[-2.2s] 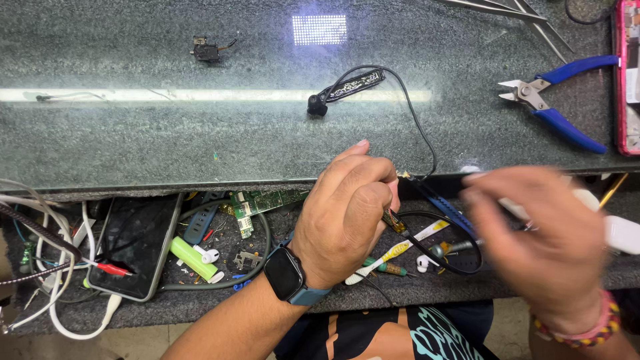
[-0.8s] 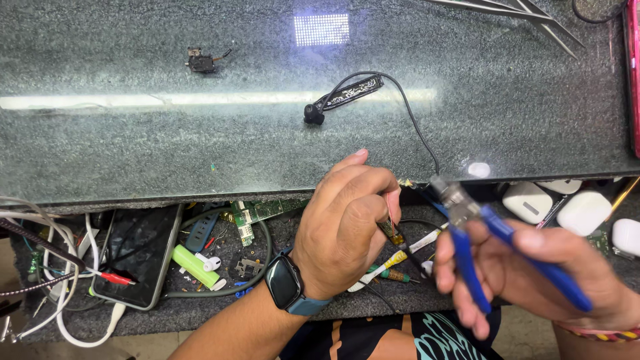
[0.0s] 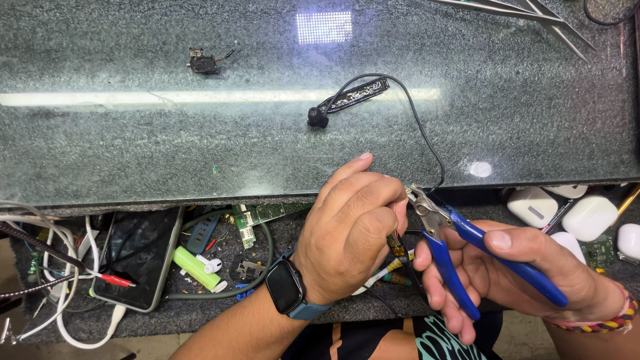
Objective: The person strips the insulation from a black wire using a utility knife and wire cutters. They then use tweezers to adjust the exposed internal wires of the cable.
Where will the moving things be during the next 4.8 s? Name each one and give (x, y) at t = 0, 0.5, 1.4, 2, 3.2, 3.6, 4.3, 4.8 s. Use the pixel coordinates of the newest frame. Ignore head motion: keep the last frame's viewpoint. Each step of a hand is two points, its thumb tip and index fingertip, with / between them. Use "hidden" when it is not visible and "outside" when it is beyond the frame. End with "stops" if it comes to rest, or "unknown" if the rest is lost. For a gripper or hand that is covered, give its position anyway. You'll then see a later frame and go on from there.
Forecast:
blue-handled wire cutters: (462, 243) (458, 239) (455, 242) (450, 243) hidden (478, 235) stops
black looped cable with small circuit board: (405, 258) (408, 255) (410, 255) (407, 255) (480, 289) (476, 280) (461, 306) (462, 332)
left hand: (405, 208)/(393, 218) (400, 215)/(396, 222) (406, 211)/(398, 219) (406, 209)/(395, 217) (442, 254)/(428, 264) (436, 251)/(421, 260) (386, 277)/(396, 249) (350, 304)/(379, 262)
right hand: (487, 229)/(420, 260) (481, 231)/(419, 260) (471, 249)/(421, 266) (465, 256)/(416, 260) (452, 236)/(443, 228) (479, 220)/(458, 203) (445, 280)/(440, 234) (416, 218)/(424, 194)

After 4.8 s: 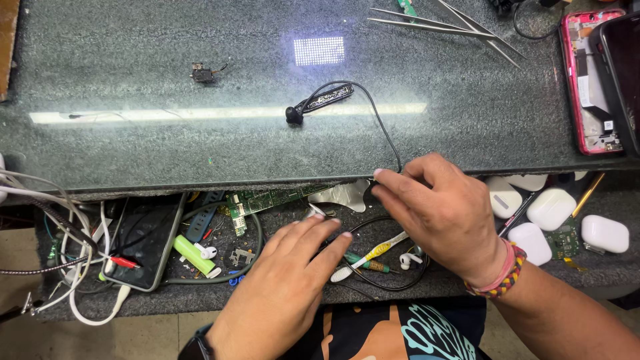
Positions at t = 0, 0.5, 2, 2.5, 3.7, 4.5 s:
black earbud wire: (374, 106) (390, 108) (405, 267) (407, 259) (417, 268) (443, 278)
left hand: (322, 271)/(345, 232) (329, 125)/(328, 65) (402, 285)/(399, 271) (437, 354)/(435, 344) (398, 303)/(364, 227) (366, 323)/(349, 241)
right hand: (379, 196)/(382, 173) (442, 166)/(451, 155) (466, 302)/(440, 257) (410, 269)/(389, 262) (422, 302)/(391, 263) (503, 250)/(481, 251)

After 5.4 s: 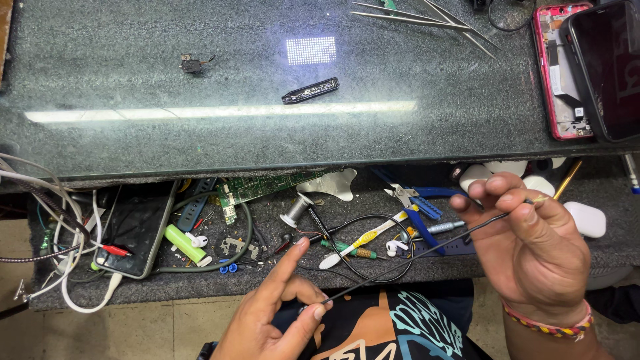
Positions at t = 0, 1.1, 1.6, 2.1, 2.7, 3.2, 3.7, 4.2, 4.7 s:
black earbud wire: (425, 253) (416, 287) (420, 285) (417, 289) (433, 274) (361, 216) (377, 175) stops
left hand: (318, 313)/(301, 242) (422, 326)/(415, 260) (406, 308)/(420, 314) (402, 307)/(417, 317) (391, 317)/(408, 293) (302, 251)/(302, 222) (298, 292)/(293, 269) (292, 303)/(301, 277) (315, 294)/(314, 273)
right hand: (527, 211)/(507, 215) (435, 288)/(431, 270) (463, 290)/(439, 271) (440, 284)/(429, 277) (478, 256)/(467, 250) (427, 201)/(427, 188) (441, 236)/(446, 217) (447, 289)/(426, 267) (402, 293)/(390, 275)

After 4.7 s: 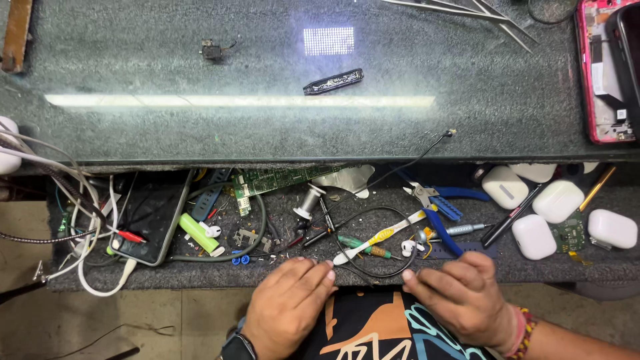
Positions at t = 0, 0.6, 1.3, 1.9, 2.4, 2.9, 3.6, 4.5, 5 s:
blue-handled wire cutters: (438, 207) (438, 207) (453, 208) (510, 230) (487, 222) (449, 205) (443, 203) (441, 205) (441, 208)
black earbud wire: (396, 170) (396, 170) (422, 161) (424, 160) (424, 163) (428, 168) stops
left hand: (330, 292)/(330, 272) (307, 289)/(306, 278) (437, 182)/(429, 153) (444, 160)/(436, 155) (434, 162)/(427, 152) (433, 166)/(426, 157) (429, 167)/(423, 160) (427, 166)/(423, 158) (424, 169)/(420, 159)
right hand: (420, 296)/(409, 277) (458, 293)/(463, 269) (438, 235)/(459, 179) (490, 234)/(478, 188) (451, 262)/(452, 188) (420, 241)/(425, 173) (416, 235)/(422, 174) (416, 234)/(416, 192) (415, 238)/(415, 195)

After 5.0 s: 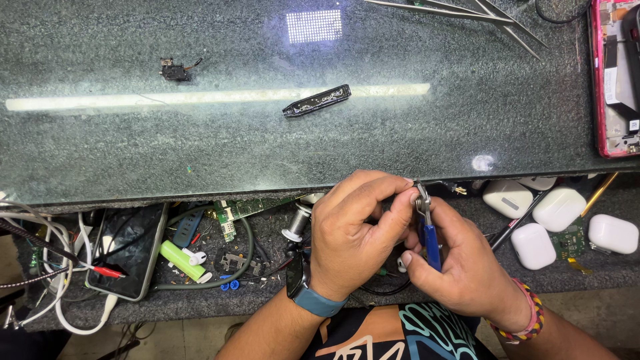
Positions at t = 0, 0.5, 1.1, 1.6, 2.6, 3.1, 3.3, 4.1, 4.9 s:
right hand: (405, 258)/(404, 211) (405, 258)/(401, 211) (416, 255)/(407, 205) (408, 258)/(404, 209) (409, 256)/(404, 203) (410, 252)/(405, 204) (412, 249)/(405, 207) (413, 256)/(410, 236) (401, 264)/(397, 200)

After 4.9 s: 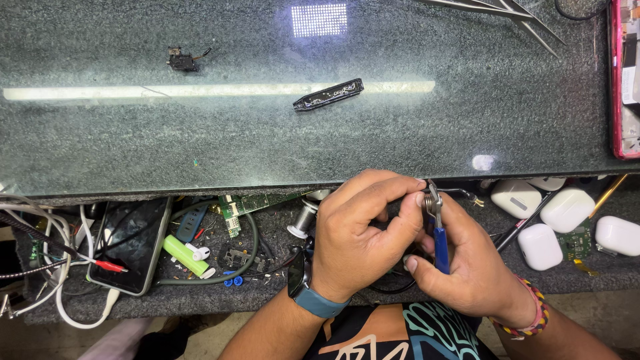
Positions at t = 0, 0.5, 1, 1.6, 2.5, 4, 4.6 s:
blue-handled wire cutters: (439, 232) (436, 234) (435, 231) (433, 232) (421, 216) (437, 226) (459, 218)
black earbud wire: (425, 189) (424, 192) (422, 191) (419, 190) (402, 197) (414, 191) (421, 190)
left hand: (417, 197)/(418, 181) (417, 200)/(416, 188) (416, 199)/(415, 188) (414, 198)/(413, 189) (396, 209)/(395, 194) (408, 201)/(410, 194) (414, 201)/(409, 192)
right hand: (410, 265)/(407, 199) (406, 257)/(411, 203) (413, 243)/(406, 210) (408, 262)/(397, 195) (403, 244)/(396, 220) (412, 241)/(414, 184) (424, 238)/(427, 187)

